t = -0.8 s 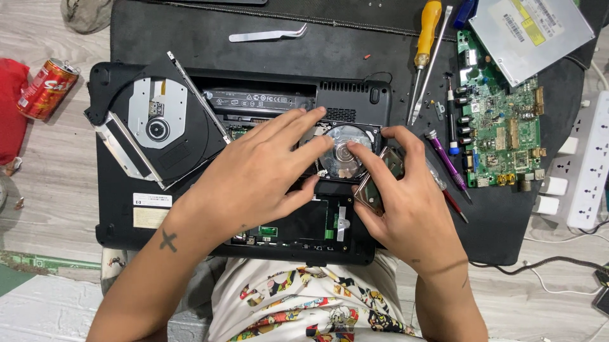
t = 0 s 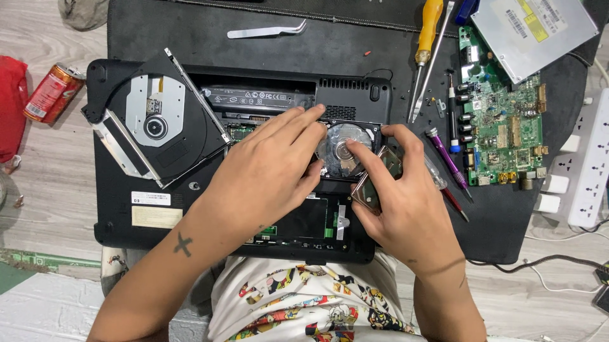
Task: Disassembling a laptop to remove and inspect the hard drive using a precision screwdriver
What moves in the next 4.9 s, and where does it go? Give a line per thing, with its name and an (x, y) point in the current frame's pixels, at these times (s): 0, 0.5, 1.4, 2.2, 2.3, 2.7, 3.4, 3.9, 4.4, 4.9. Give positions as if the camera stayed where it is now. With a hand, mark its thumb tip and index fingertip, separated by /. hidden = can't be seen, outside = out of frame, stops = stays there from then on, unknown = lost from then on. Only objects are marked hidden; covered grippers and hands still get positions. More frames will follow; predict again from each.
open hard drive with exposed platter: (338, 150) (336, 149) (338, 150) (333, 151) (332, 151) (331, 150) (334, 163) (328, 163) stops
silver metal hard drive cover: (378, 180) (377, 179) (376, 179) (376, 180) (378, 179) (426, 178) (421, 68) outside (308, 7) (308, 7)
left hand: (315, 159)/(319, 139) (311, 161)/(318, 142) (323, 152)/(318, 142) (315, 175)/(313, 144) (313, 174)/(313, 143) (305, 172)/(310, 142) (308, 196)/(318, 151) (321, 200)/(309, 153) (345, 207)/(308, 144) (342, 207)/(320, 143)
right hand: (362, 196)/(352, 145) (363, 198)/(352, 144) (363, 196)/(351, 144) (361, 189)/(359, 138) (363, 187)/(363, 136) (407, 172)/(437, 112) (393, 91)/(422, 6) (288, 15)/outside (304, 55)/(320, 22) (361, 180)/(346, 146)

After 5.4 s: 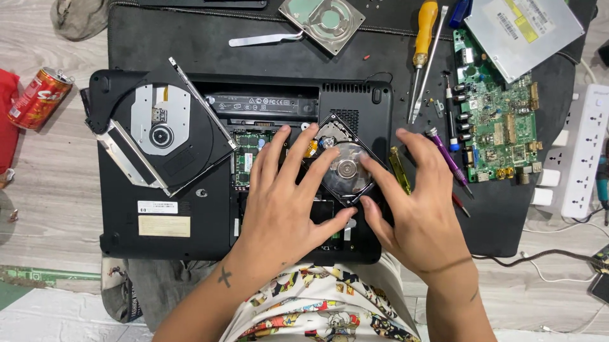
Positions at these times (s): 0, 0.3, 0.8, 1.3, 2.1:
right hand: (368, 194)/(366, 164) (365, 195)/(369, 169) (358, 198)/(368, 164) stops

